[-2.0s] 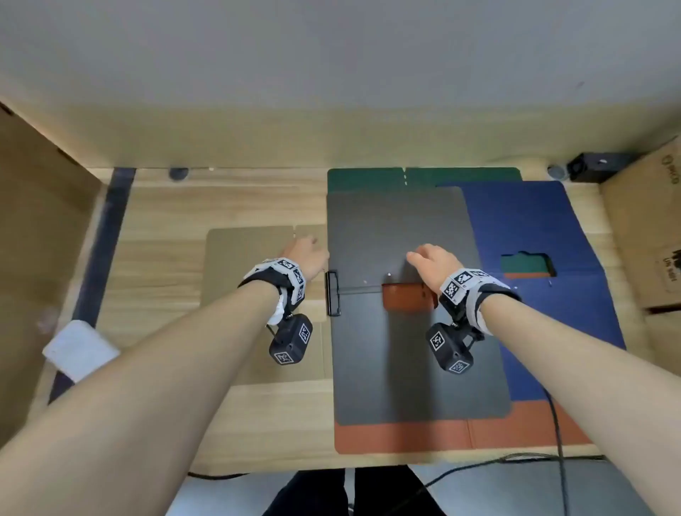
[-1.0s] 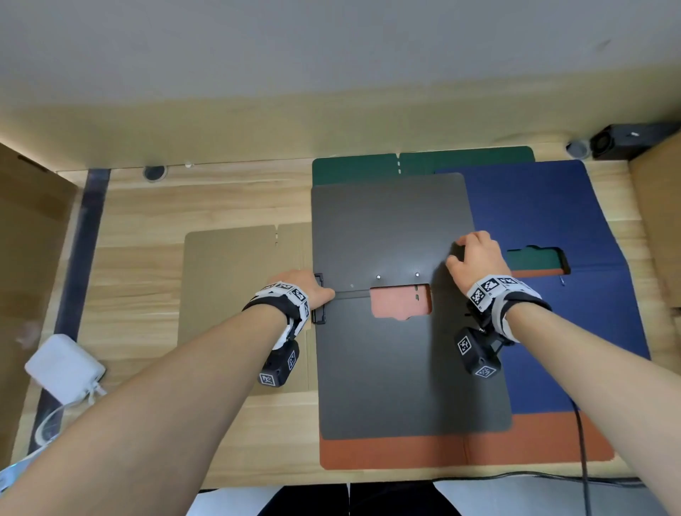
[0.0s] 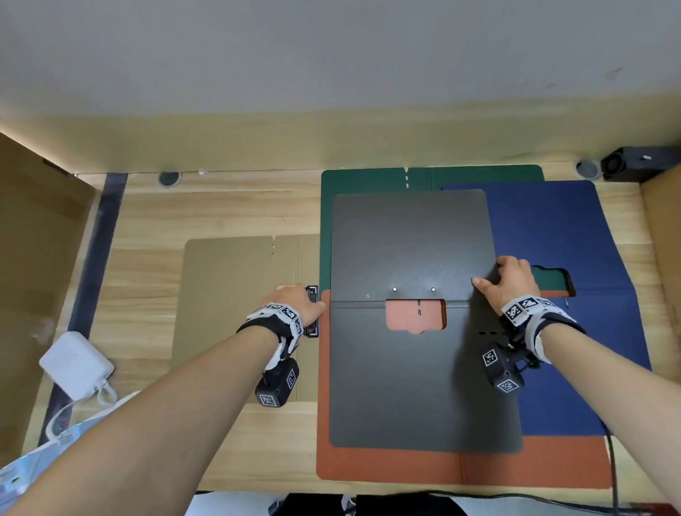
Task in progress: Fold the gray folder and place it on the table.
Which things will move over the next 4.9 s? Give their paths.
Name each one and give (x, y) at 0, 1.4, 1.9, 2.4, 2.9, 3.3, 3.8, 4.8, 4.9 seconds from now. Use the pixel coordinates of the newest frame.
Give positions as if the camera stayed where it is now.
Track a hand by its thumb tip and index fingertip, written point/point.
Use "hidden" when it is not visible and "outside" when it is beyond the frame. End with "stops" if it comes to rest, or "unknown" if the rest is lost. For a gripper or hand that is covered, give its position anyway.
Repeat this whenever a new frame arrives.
gray folder: (417, 311) (322, 304) (315, 200) (320, 241) (325, 284) (323, 286) (327, 281) (322, 285) (320, 282)
left hand: (322, 302)/(302, 315) (295, 208)/(286, 198) (273, 45)/(256, 30) (347, 240)/(339, 244) (332, 355)/(349, 346) (323, 357)/(337, 350) (248, 336)/(221, 310) (229, 310)/(212, 320) (223, 308)/(205, 310)
right hand: (474, 280)/(500, 264) (425, 169)/(434, 119) (422, 67)/outside (435, 248)/(419, 229) (417, 357)/(403, 322) (396, 357)/(390, 331) (370, 331)/(367, 279) stops

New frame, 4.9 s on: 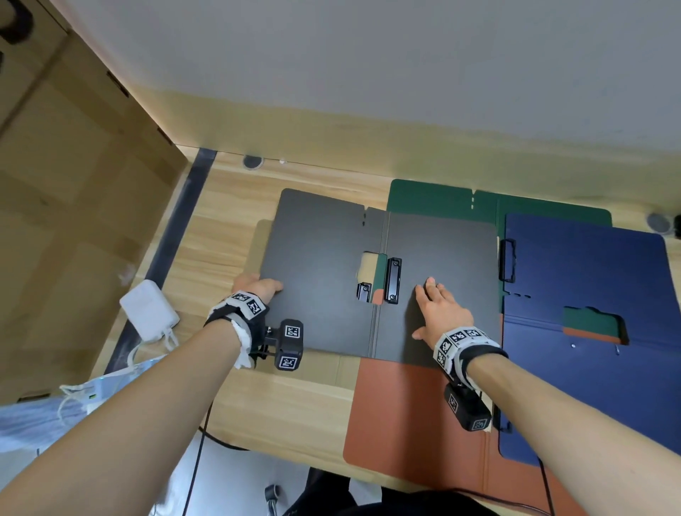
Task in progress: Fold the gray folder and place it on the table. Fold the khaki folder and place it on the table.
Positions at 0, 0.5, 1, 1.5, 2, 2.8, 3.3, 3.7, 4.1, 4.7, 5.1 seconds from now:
gray folder: (379, 280) (398, 282) (451, 287) (437, 291) (449, 286) (516, 308) (526, 306) stops
khaki folder: (319, 368) (319, 368) (319, 368) (319, 368) (319, 368) (319, 368) (319, 368) (319, 368) (307, 296) (305, 265) (306, 275)
left hand: (287, 285)/(267, 285) (330, 264)/(333, 246) (440, 269)/(434, 280) (389, 324)/(379, 311) (399, 315)/(393, 305) (469, 333)/(463, 328) (389, 304)/(384, 314) (369, 307)/(348, 313) (366, 302)/(348, 306) (347, 276)/(333, 278) (279, 269)/(264, 259)
right hand: (417, 332)/(421, 282) (424, 320)/(432, 281) (519, 269)/(510, 264) (487, 321)/(493, 299) (501, 308)/(514, 297) (561, 334)/(589, 323) (469, 314)/(485, 278) (415, 333)/(427, 284) (415, 333)/(425, 283) (419, 332)/(432, 280) (369, 330)/(380, 279)

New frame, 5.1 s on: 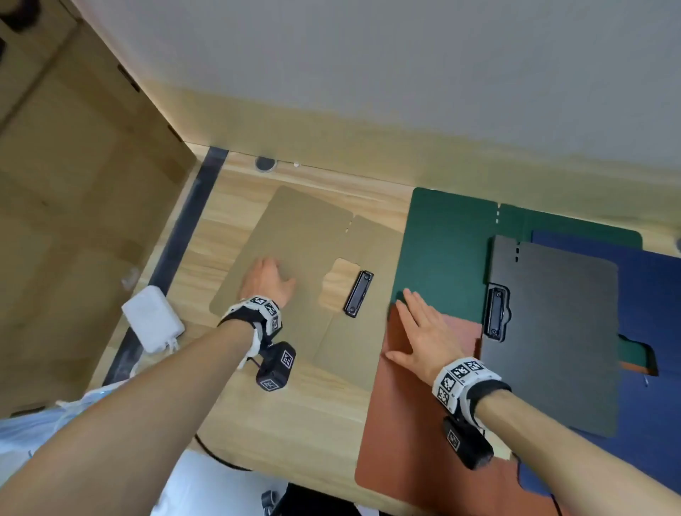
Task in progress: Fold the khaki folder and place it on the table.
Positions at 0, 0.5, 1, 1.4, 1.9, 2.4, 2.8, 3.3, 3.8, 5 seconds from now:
khaki folder: (319, 287) (319, 283) (284, 265) (265, 261) (312, 273) (332, 275) (333, 267) (451, 283) (562, 338) (519, 322)
left hand: (292, 280)/(275, 269) (248, 272)/(230, 270) (182, 244)/(175, 239) (179, 250)/(172, 240) (288, 253)/(289, 265) (277, 308)/(267, 288) (288, 291)/(283, 280) (404, 308)/(386, 291) (512, 363)/(490, 357) (471, 359)/(446, 339)
right hand: (386, 351)/(399, 296) (358, 365)/(374, 303) (316, 335)/(327, 275) (303, 305)/(312, 271) (382, 289)/(373, 295) (360, 324)/(388, 299) (357, 317)/(392, 292) (487, 323)/(515, 306) (607, 382)/(631, 364) (561, 370)/(587, 358)

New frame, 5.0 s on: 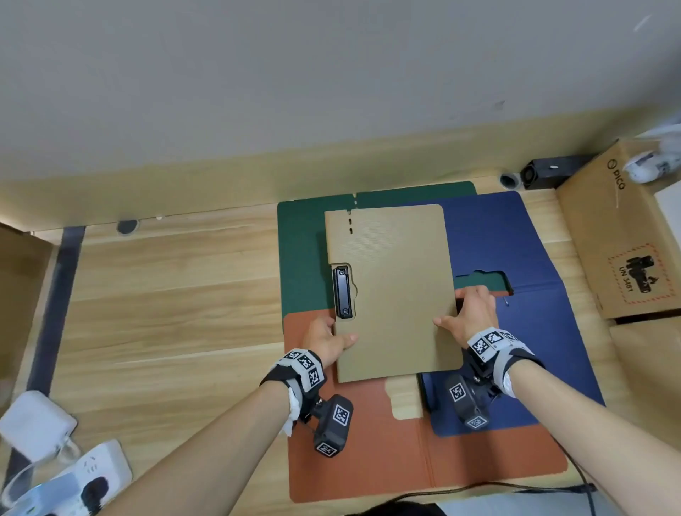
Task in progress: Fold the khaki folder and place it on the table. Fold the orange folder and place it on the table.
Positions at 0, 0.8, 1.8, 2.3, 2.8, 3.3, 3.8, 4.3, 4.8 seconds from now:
khaki folder: (392, 290) (215, 322) (203, 321) stops
orange folder: (404, 431) (404, 431) (404, 431) (404, 431) (404, 431) (404, 431) (374, 397) (364, 400) (365, 400)
blue folder: (505, 298) (505, 298) (505, 298) (505, 298) (505, 298) (486, 300) (480, 300) stops
left hand: (359, 339)/(338, 329) (161, 366)/(159, 355) (222, 333)/(205, 304) (366, 345)/(370, 342) (437, 379)/(418, 385) (429, 383)/(420, 394) (417, 389)/(407, 399) (282, 413)/(259, 402) (283, 428)/(278, 438)
right hand: (436, 319)/(453, 300) (246, 342)/(275, 319) (354, 320)/(365, 306) (500, 314)/(505, 301) (536, 313)/(571, 305) (538, 316)/(571, 306) (544, 322)/(577, 307) (437, 387)/(442, 344) (428, 409)/(429, 365)

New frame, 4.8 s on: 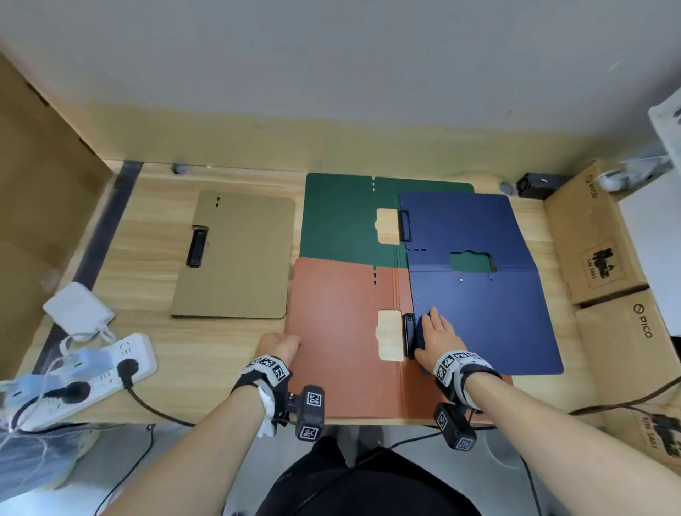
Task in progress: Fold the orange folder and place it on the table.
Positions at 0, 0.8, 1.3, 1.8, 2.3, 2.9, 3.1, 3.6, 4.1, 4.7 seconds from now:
orange folder: (367, 335) (359, 331) (336, 325) (296, 307) (340, 306) (345, 308) (346, 308) (324, 276) (253, 252) (243, 253)
left hand: (298, 342)/(294, 346) (307, 321)/(300, 316) (251, 309)/(244, 300) (203, 293)/(206, 287) (316, 268)/(320, 276) (297, 332)/(284, 321) (306, 335)/(297, 326) (275, 297)/(268, 287) (198, 263)/(189, 255) (190, 264)/(181, 256)
right hand: (420, 348)/(425, 315) (411, 352)/(426, 312) (416, 352)/(429, 314) (367, 346)/(370, 309) (391, 300)/(389, 309) (392, 319)/(396, 317) (391, 323)/(393, 322) (365, 288)/(375, 283) (288, 263)/(299, 261) (278, 265)/(293, 267)

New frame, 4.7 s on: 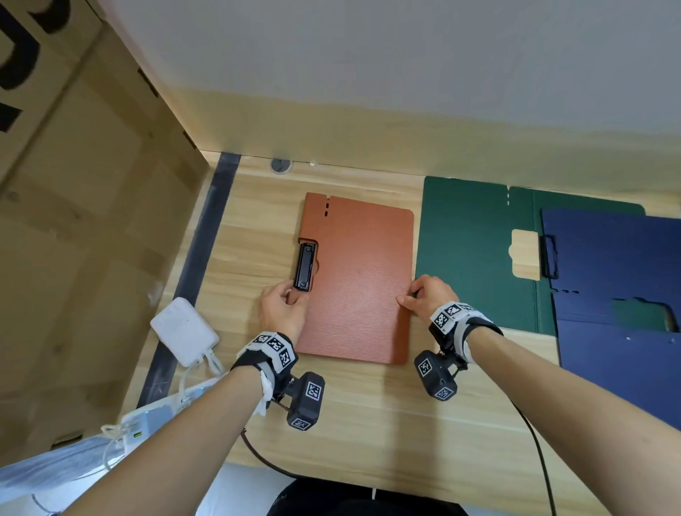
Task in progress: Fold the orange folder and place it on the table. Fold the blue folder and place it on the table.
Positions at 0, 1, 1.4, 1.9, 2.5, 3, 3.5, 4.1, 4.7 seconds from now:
blue folder: (623, 319) (623, 319) (623, 319) (607, 334) (627, 344) (660, 330) outside (634, 262) (497, 301)
left hand: (304, 293)/(291, 279) (450, 286)/(452, 268) (548, 287)/(536, 277) (563, 258)/(536, 269) (563, 258)/(531, 265) (559, 289)/(532, 292) (608, 196)/(571, 174) (509, 237)/(512, 235) (401, 342)/(404, 317)
right hand: (397, 297)/(412, 300) (607, 339)/(603, 327) outside outside outside outside outside outside (571, 367)/(555, 349)

